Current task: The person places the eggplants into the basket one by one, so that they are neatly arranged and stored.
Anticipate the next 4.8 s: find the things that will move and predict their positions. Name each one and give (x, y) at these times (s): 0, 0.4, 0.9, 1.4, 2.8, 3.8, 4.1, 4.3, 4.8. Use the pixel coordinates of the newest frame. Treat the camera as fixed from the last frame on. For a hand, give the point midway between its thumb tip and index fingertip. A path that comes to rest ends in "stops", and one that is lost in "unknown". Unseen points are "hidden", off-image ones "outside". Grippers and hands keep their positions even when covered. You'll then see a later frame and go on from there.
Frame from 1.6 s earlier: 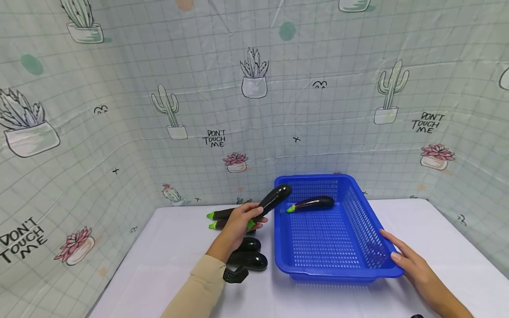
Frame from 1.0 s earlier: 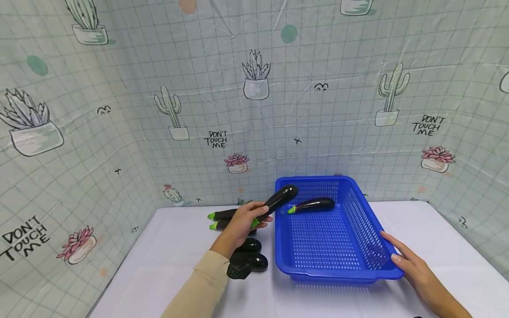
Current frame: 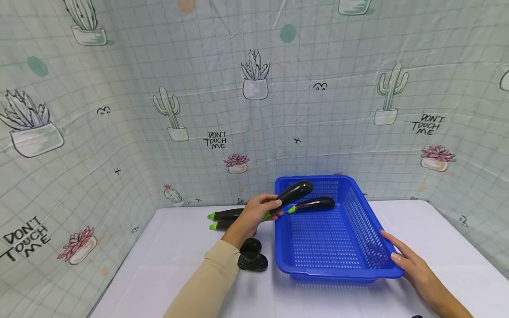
dark purple eggplant with green stem: (289, 196) (292, 193) (295, 190) (297, 184) (319, 189) (322, 194) (321, 198) (323, 200) (326, 207)
left hand: (282, 198) (285, 196) (288, 192) (291, 187) (312, 192) (314, 195) (314, 197) (315, 198) (314, 205)

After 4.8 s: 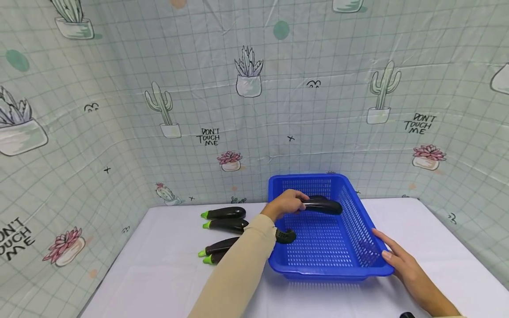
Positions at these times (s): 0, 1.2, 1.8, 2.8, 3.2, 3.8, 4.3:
dark purple eggplant with green stem: (319, 205) (308, 205) (309, 207) (311, 209) (308, 213) stops
left hand: (307, 203) (301, 202) (301, 204) (301, 204) (306, 201) (302, 193) (278, 204)

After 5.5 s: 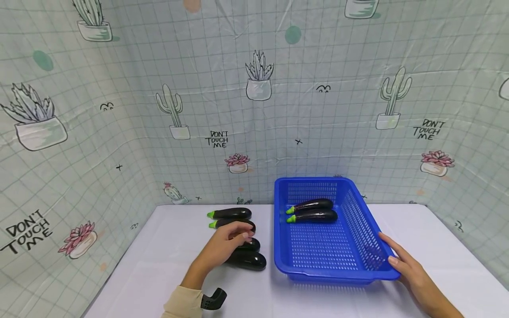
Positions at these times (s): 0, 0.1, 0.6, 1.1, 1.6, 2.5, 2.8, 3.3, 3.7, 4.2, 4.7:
left hand: (253, 231) (250, 230) (236, 232) (226, 236) (223, 239) (227, 245) (230, 249) (234, 253) stops

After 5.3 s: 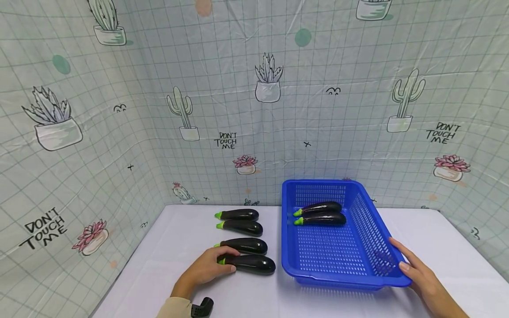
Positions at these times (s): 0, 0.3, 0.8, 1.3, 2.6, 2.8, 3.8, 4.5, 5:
dark purple eggplant with green stem: (249, 262) (249, 262) (249, 262) (246, 257) (242, 243) (242, 241) (243, 236) (245, 234) (248, 232)
left hand: (240, 259) (241, 259) (240, 259) (238, 256) (235, 245) (234, 244) (235, 239) (238, 239) (240, 236)

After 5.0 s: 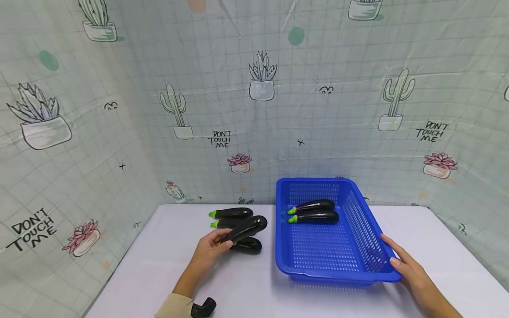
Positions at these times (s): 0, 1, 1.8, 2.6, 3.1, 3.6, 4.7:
dark purple eggplant with green stem: (243, 231) (267, 216) (285, 210) (309, 207) (319, 205) (323, 208) (327, 207)
left hand: (235, 234) (259, 219) (277, 210) (299, 205) (309, 204) (314, 207) (319, 206)

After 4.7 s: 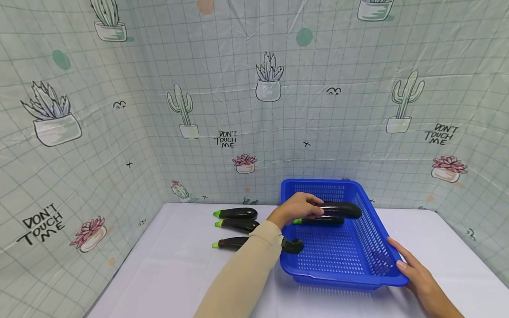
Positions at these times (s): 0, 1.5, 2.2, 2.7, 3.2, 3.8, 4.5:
dark purple eggplant with green stem: (332, 209) (327, 219) (324, 223) (324, 224) (323, 225) (322, 226) (321, 229)
left hand: (325, 208) (322, 217) (318, 220) (315, 221) (313, 221) (312, 224) (322, 218)

